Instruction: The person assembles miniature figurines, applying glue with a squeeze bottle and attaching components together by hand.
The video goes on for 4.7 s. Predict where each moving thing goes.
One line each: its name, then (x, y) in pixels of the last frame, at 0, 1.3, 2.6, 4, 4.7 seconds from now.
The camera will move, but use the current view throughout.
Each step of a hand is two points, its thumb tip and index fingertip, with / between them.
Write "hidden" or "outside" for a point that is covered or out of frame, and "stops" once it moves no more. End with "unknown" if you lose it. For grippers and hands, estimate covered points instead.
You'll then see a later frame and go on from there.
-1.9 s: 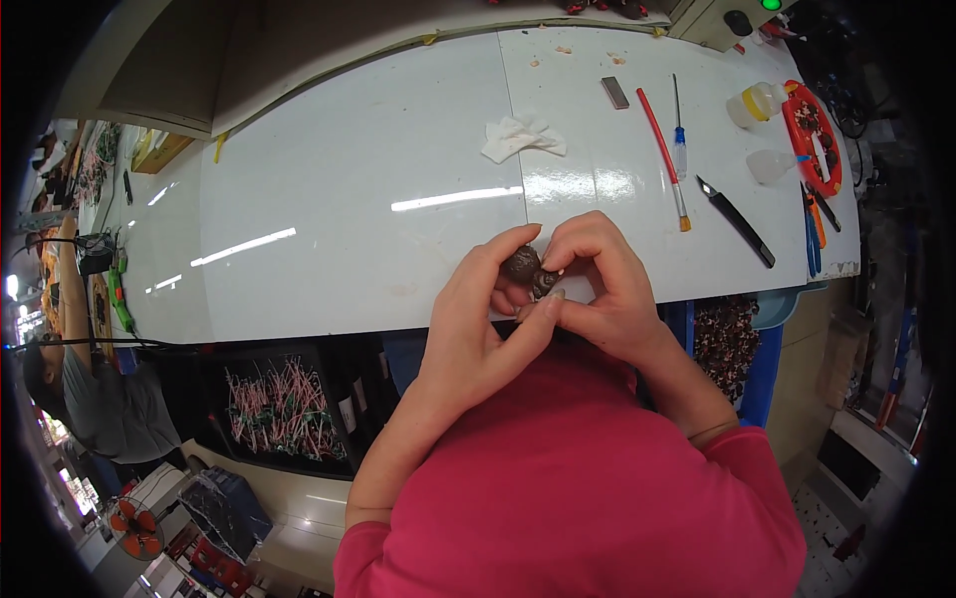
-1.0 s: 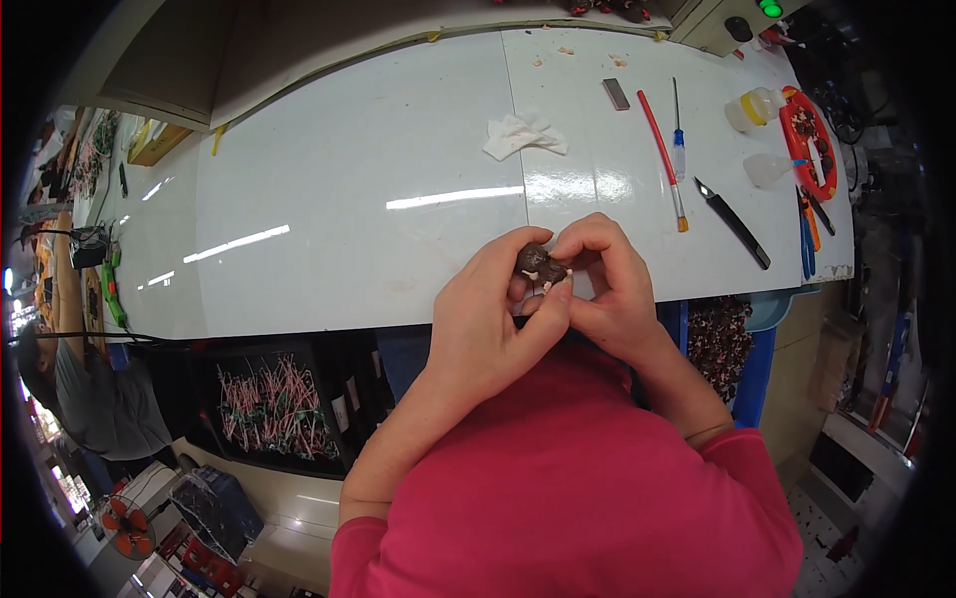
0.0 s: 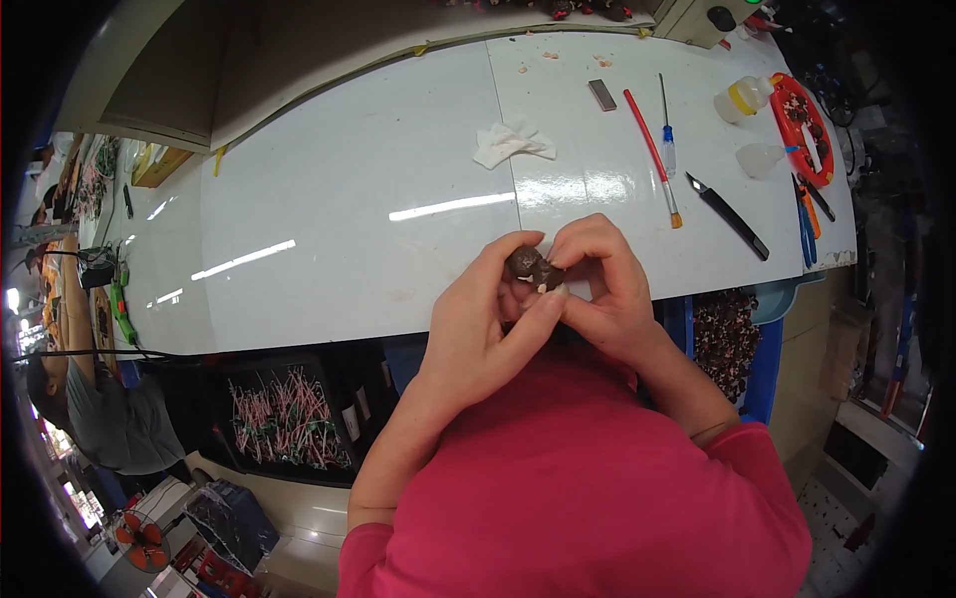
small brown monkey figurine: (533, 269) (532, 262) (531, 260) (523, 263) (788, 314)
left hand: (542, 289)/(532, 247) (502, 274)/(514, 236) (497, 277)/(512, 234) (490, 262)/(504, 224) (483, 254)/(486, 210)
right hand: (541, 295)/(559, 261) (540, 286)/(554, 254) (540, 285)/(549, 239) (535, 289)/(533, 234) (781, 327)/(786, 315)

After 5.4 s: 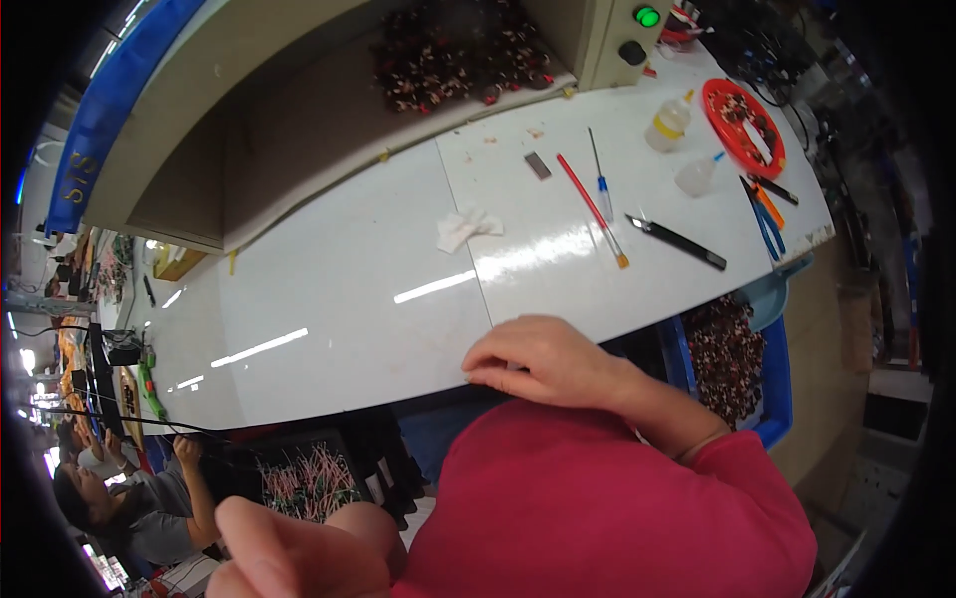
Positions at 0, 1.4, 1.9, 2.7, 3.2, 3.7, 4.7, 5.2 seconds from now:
right hand: (483, 382)/(479, 369) (518, 336)/(521, 333) (519, 333)/(522, 329) (499, 363)/(498, 319) (494, 370)/(497, 326) (489, 369)/(498, 325) (493, 372)/(501, 325) (493, 376)/(505, 333)

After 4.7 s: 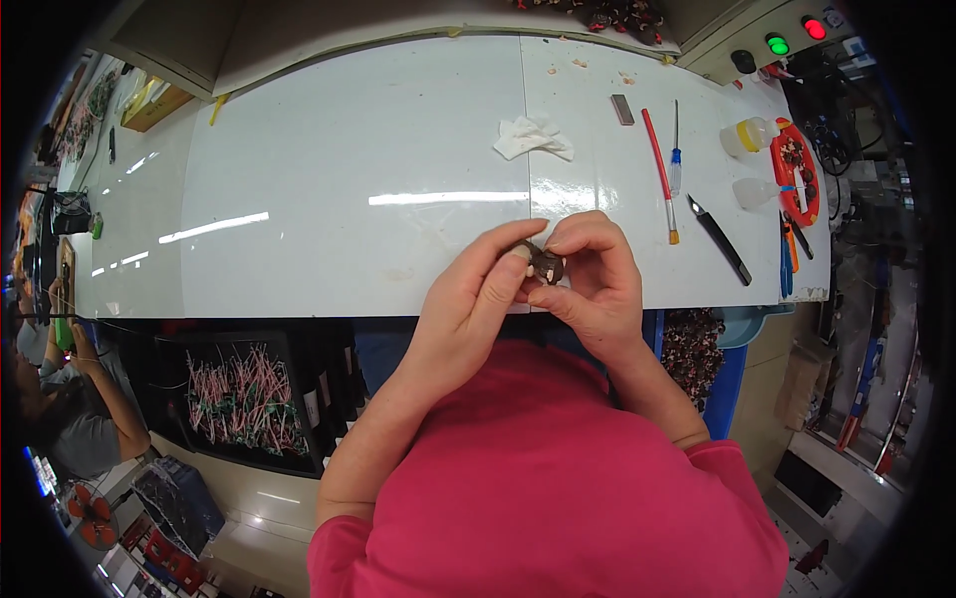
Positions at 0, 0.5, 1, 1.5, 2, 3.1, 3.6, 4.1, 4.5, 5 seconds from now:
small brown monkey figurine: (539, 263) (537, 266) (539, 266) (542, 265) (537, 268) (534, 266) (494, 268) (510, 254) (513, 263) (516, 267)
clear glue squeeze bottle with blue tip: (754, 191) (754, 191) (754, 191) (754, 191) (754, 191) (754, 191) (754, 191) (748, 223) (653, 259) (627, 256)
left hand: (517, 252)/(535, 237) (518, 256)/(536, 243) (504, 248)/(537, 231) (505, 250)/(533, 234) (505, 246)/(532, 232) (510, 268)/(520, 215) (480, 251)/(489, 213) (487, 247)/(513, 211) (492, 254)/(521, 220) (496, 255)/(525, 223)
right hand: (527, 302)/(558, 247) (524, 307)/(559, 258) (531, 303)/(563, 252) (529, 303)/(558, 255) (520, 310)/(554, 264) (521, 303)/(550, 262) (759, 223)/(786, 221) (724, 227)/(734, 203) (631, 287)/(649, 245) (606, 285)/(632, 246)

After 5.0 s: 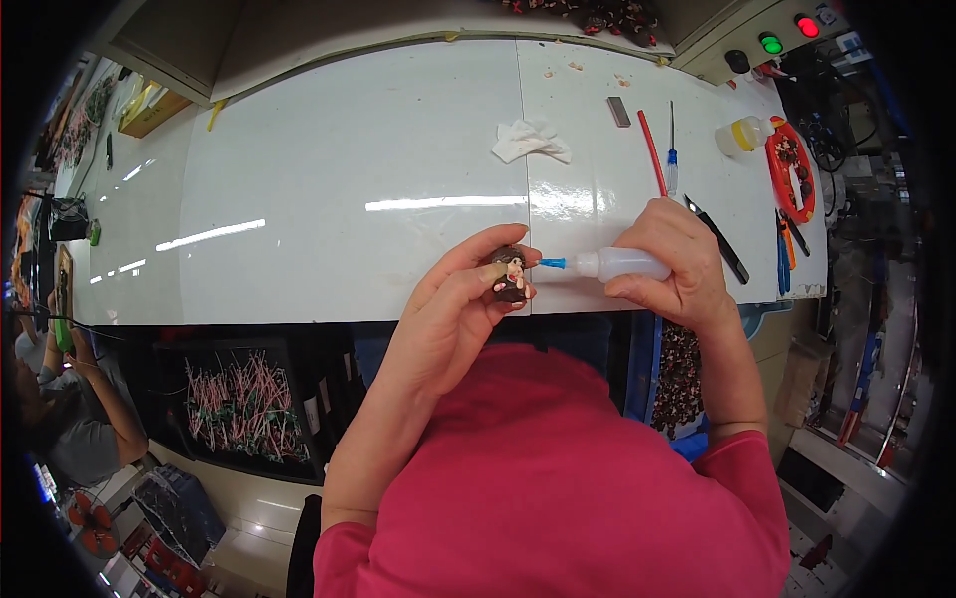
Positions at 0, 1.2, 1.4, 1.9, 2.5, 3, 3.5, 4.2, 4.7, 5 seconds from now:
small brown monkey figurine: (509, 277) (523, 267) (537, 269) (533, 262) (529, 262) (525, 273) (518, 263) (514, 263) (527, 270) (533, 268)
clear glue squeeze bottle with blue tip: (621, 265) (714, 237) (760, 202) (744, 198) stops
crumpled white tissue: (529, 142) (529, 142) (529, 142) (529, 142) (526, 155) (518, 247) (564, 222) (541, 189) stops
left hand: (488, 265)/(518, 231) (537, 293)/(532, 226) (549, 297)/(539, 230) (548, 292)/(534, 227) (543, 293)/(528, 228) (528, 287)/(522, 236) (523, 284)/(517, 225) (517, 283)/(520, 224) (525, 290)/(519, 217) (535, 284)/(527, 213)
right hand: (602, 294)/(628, 252) (707, 241)/(705, 223) (755, 203)/(756, 188) (774, 207)/(788, 201) (559, 180)/(541, 160) (553, 276)/(519, 251) (579, 259)/(569, 243) (555, 272)/(571, 238) (531, 281)/(542, 246) (534, 285)/(545, 246)

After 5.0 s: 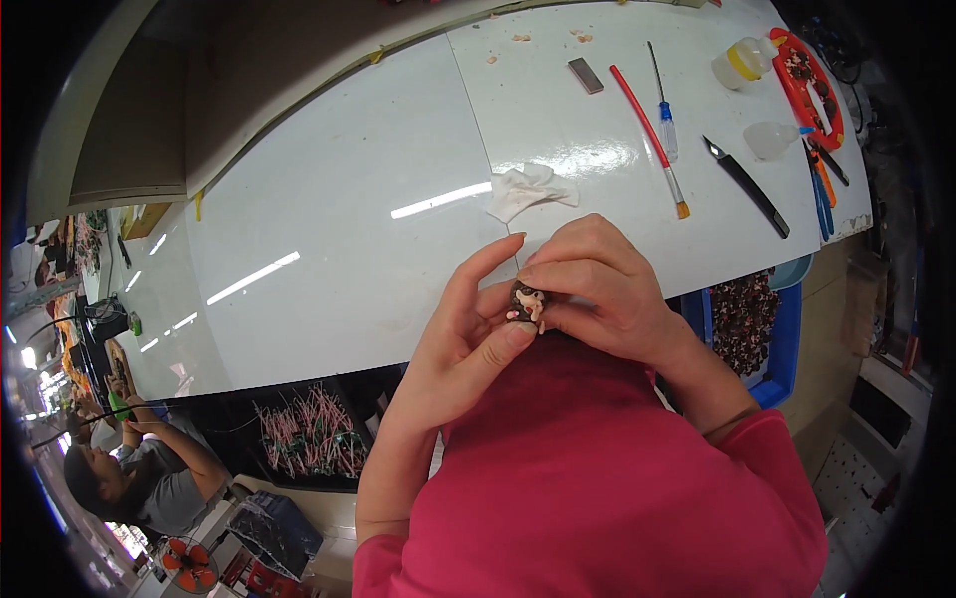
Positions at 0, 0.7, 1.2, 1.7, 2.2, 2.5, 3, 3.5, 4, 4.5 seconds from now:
small brown monkey figurine: (527, 305) (528, 309) (526, 318) (525, 320) (526, 320) (526, 321) (528, 321) (528, 312) (535, 316) (547, 305)
left hand: (529, 327)/(511, 238) (532, 335)/(517, 244) (529, 345)/(518, 251) (531, 351)/(517, 253) (531, 353)/(515, 254) (532, 353)/(514, 255) (533, 353)/(515, 256) (538, 344)/(516, 263) (564, 337)/(536, 278) (581, 320)/(536, 282)
right hand: (538, 315)/(532, 282) (535, 317)/(534, 291) (532, 323)/(532, 300) (532, 321)/(530, 305) (532, 320)/(528, 303) (533, 320)/(528, 303) (535, 317)/(527, 303) (536, 318)/(534, 292) (535, 318)/(546, 295) (534, 318)/(554, 285)

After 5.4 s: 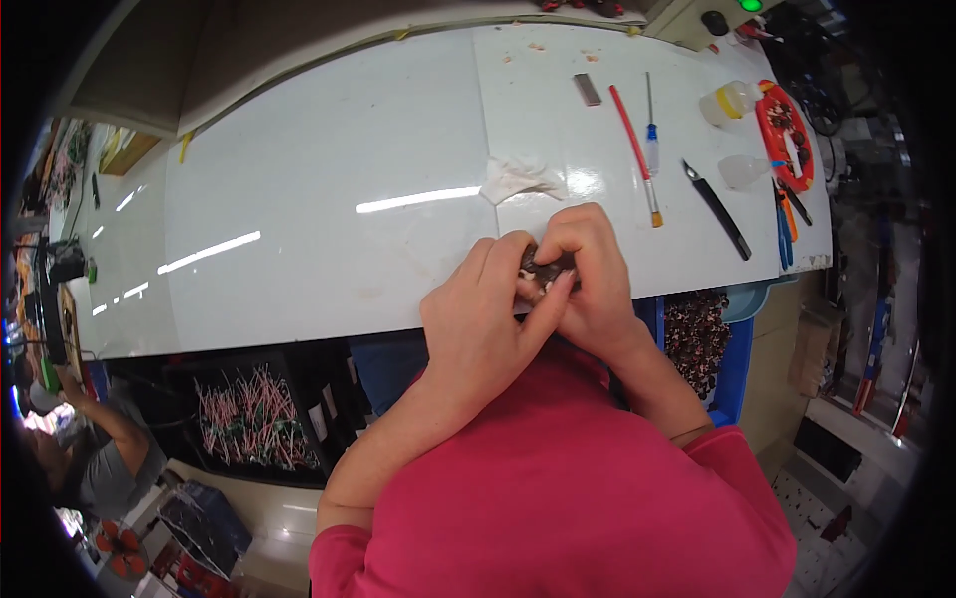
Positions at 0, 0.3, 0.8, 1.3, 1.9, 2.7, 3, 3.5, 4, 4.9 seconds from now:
small brown monkey figurine: (542, 271) (508, 290) (519, 299) (525, 305) (535, 306) (542, 307) (542, 301) (511, 308) (528, 294) (531, 280)
clear glue squeeze bottle with blue tip: (742, 170) (742, 170) (746, 166) (707, 245) (642, 275) (640, 278) (641, 270) (744, 171) (752, 161) (752, 161)
left hand: (558, 280)/(534, 250) (537, 293)/(516, 263) (545, 311)/(523, 279) (548, 320)/(529, 280) (558, 322)/(537, 281) (561, 327)/(543, 283) (562, 321)/(543, 277) (540, 320)/(522, 284) (555, 308)/(531, 272) (557, 290)/(528, 257)
right hand: (512, 282)/(545, 253) (548, 310)/(582, 263) (735, 163)/(751, 149) (676, 261)/(684, 204) (632, 320)/(634, 258) (635, 318)/(637, 257) (634, 313)/(638, 252) (722, 184)/(723, 153) (778, 173)/(793, 163) (522, 293)/(539, 257)

